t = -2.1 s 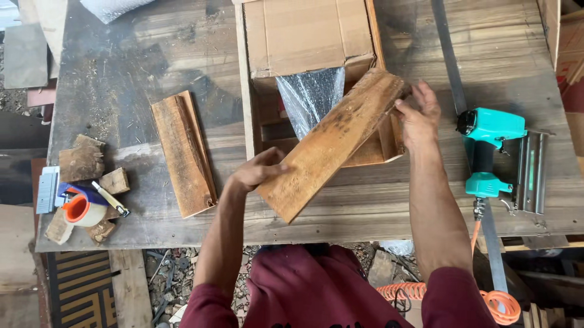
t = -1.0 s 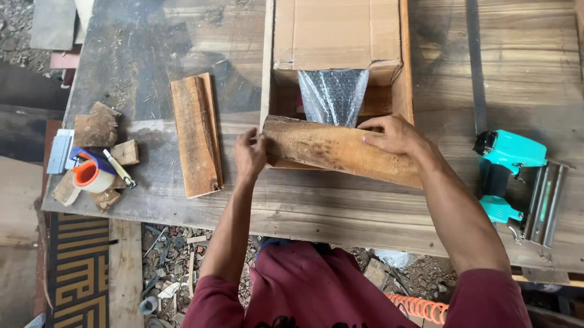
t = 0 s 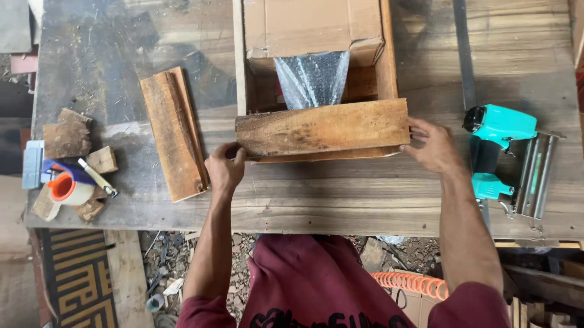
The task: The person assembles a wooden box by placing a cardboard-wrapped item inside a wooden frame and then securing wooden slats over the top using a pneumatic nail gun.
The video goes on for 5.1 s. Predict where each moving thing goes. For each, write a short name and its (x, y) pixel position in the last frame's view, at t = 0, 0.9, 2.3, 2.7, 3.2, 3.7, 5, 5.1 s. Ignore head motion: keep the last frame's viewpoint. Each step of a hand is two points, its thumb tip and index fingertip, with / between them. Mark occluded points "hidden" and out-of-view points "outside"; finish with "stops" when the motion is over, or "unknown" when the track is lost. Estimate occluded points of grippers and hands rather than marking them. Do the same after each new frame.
wooden slat with dark stains: (322, 129) (323, 134) (310, 126) stops
teal pneumatic nail gun: (502, 153) (502, 153) (502, 153) (501, 149) (526, 148) (557, 143) (475, 65) (476, 65)
left hand: (244, 152)/(239, 145) (251, 165)/(240, 149) (377, 177)/(385, 144) (469, 164)/(470, 147) (534, 122)/(505, 93) (533, 136)/(550, 69) (461, 88)/(428, 46) (458, 92)/(427, 48)
right hand: (402, 154)/(408, 121) (408, 154)/(407, 135) (416, 159)/(438, 136) (500, 148)/(513, 147) (490, 167)/(515, 155) (532, 192)/(530, 178) (476, 93)/(482, 84) (477, 97)/(484, 86)

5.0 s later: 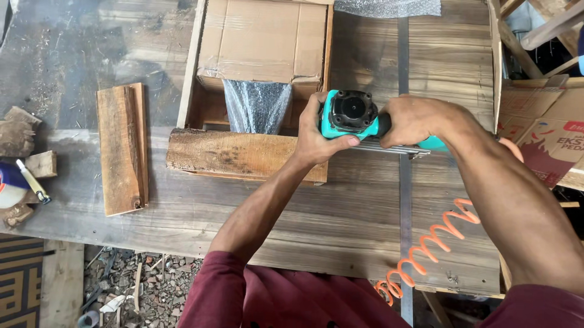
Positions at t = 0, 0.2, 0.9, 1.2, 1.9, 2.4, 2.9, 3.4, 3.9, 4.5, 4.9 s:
teal pneumatic nail gun: (374, 123) (376, 124) (377, 133) (376, 161) (373, 172) (374, 172) (382, 143) (377, 134) (375, 135) (378, 151) (375, 148)
left hand: (358, 143)/(337, 101) (357, 145)/(338, 102) (358, 153)/(338, 110) (356, 178)/(336, 136) (355, 185)/(335, 141) (354, 188)/(336, 145) (368, 153)/(349, 109) (362, 149)/(344, 110) (357, 152)/(340, 111) (360, 166)/(343, 124) (356, 165)/(340, 125)
right hand: (381, 147)/(391, 139) (381, 151)/(393, 141) (380, 155)/(395, 148) (381, 182)/(400, 178) (382, 191)/(399, 184) (380, 191)/(400, 184) (389, 165)/(408, 163) (382, 163)/(400, 158) (381, 161)/(397, 155) (386, 176)/(399, 168) (385, 173)/(399, 167)

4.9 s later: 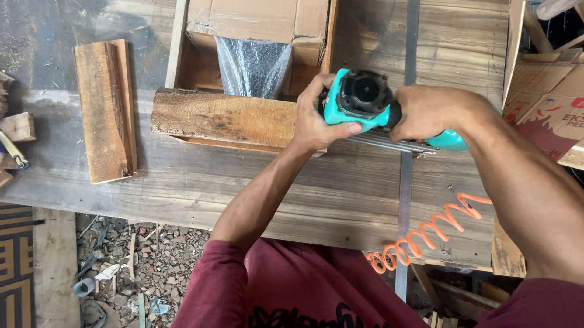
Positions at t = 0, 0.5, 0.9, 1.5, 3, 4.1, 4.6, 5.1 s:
wooden slat with dark stains: (237, 119) (237, 119) (237, 119) (237, 119) (244, 121) (251, 123) (254, 124) (259, 125)
teal pneumatic nail gun: (383, 109) (381, 112) (388, 111) (383, 147) (173, 43) (196, 29) (199, 28) (189, 30)
left hand: (361, 129)/(345, 84) (359, 130)/(342, 81) (335, 103)/(328, 92) (202, 106)/(169, 91) (173, 119)/(179, 124) (170, 119)/(134, 105) (172, 121)/(122, 100) (172, 121)/(123, 100)
right hand: (389, 141)/(404, 135) (385, 144)/(403, 137) (395, 139)/(407, 116) (369, 163)/(387, 143) (190, 74)/(196, 68) (213, 57)/(221, 45) (217, 51)/(226, 41) (208, 58)/(212, 46)

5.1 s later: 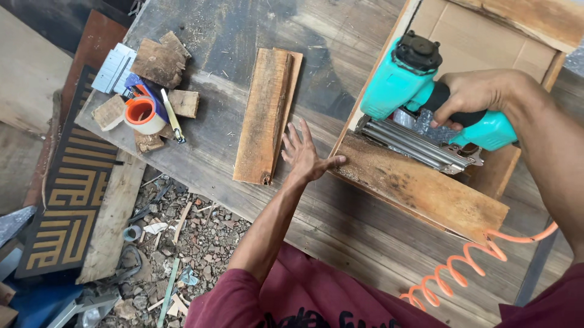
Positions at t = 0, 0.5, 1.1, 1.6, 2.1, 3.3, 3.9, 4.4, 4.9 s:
wooden slat with dark stains: (420, 189) (414, 204) (414, 204) (414, 204) (414, 204) (414, 196) stops
teal pneumatic nail gun: (427, 98) (404, 158) (386, 173) (382, 170) (418, 137) (404, 141) (417, 125) (408, 125) (403, 129)
left hand: (346, 159)/(300, 118) (331, 147)/(359, 111) (323, 152)/(355, 133) (318, 145)/(349, 133) (345, 177)/(325, 136) (349, 174)/(318, 126) (349, 176)/(334, 119) (348, 175)/(332, 120) (347, 174)/(329, 119)
right hand: (431, 129)/(445, 122) (413, 188)/(426, 180) (392, 199)/(405, 185) (391, 197)/(404, 181) (424, 171)/(437, 169) (416, 171)/(425, 165) (424, 162)/(434, 156) (420, 158)/(428, 155) (414, 160)/(420, 153)

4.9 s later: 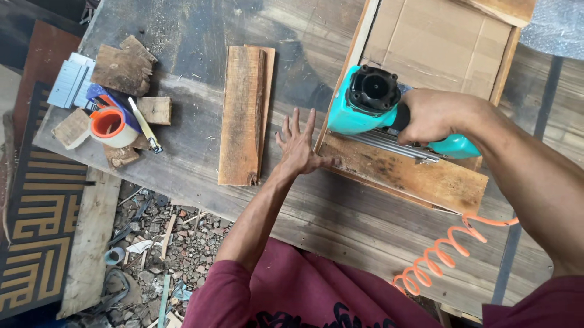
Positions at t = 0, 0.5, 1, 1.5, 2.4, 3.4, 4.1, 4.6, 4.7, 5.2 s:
wooden slat with dark stains: (404, 173) (412, 168) (412, 168) (412, 168) (412, 168) (415, 176) (551, 135) outside (552, 124) (552, 124)
teal pneumatic nail gun: (391, 111) (443, 142) (515, 215) (512, 223) (517, 224) stops
wooden crate holding a cardboard-wrapped item: (429, 77) (429, 77) (429, 77) (429, 77) (426, 83) (403, 95) (404, 72) (410, 80) (408, 78) (416, 92)
brown wooden slat with bark edge: (242, 116) (242, 116) (242, 116) (242, 116) (242, 116) (242, 116) (242, 116) (242, 116) (242, 116) (221, 142)
left hand: (338, 163)/(314, 109) (364, 165)/(350, 118) (508, 215)/(517, 178) (491, 203)/(509, 180) (369, 90)/(370, 78) (327, 108)/(333, 107) (383, 162)/(381, 139) (435, 175)/(431, 158) (418, 165)/(426, 142) (234, 170)/(207, 127)
right hand: (404, 141)/(408, 133) (443, 176)/(460, 152) (519, 229)/(535, 223) (516, 226)/(518, 222) (458, 160)/(476, 145) (312, 158)/(324, 136) (417, 184)/(409, 162) (472, 177)/(457, 169) (465, 177)/(455, 163) (302, 148)/(293, 123)

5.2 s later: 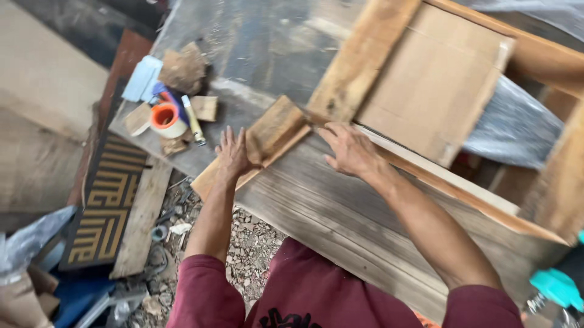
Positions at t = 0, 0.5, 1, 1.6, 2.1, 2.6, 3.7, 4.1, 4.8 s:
brown wooden slat with bark edge: (254, 144) (245, 139) (261, 123) (252, 115) stops
smooth orange-brown wooden slat: (274, 155) (271, 134) (277, 130) (317, 92) (427, 111) (433, 110) (427, 97) stops
left hand: (262, 171)/(243, 129) (257, 171)/(223, 141) (270, 141)/(253, 129) (267, 138)/(237, 123) (423, 175)/(414, 124) (420, 129)/(417, 97) (372, 158)/(400, 119) (371, 159)/(399, 120) (363, 156)/(401, 119)
right hand: (326, 157)/(320, 132) (257, 154)/(271, 130) (268, 125)/(272, 130) (321, 105)/(321, 100) (413, 135)/(420, 119) (397, 181)/(434, 137) (394, 163)/(423, 135) (394, 164)/(421, 136) (397, 168)/(425, 136)

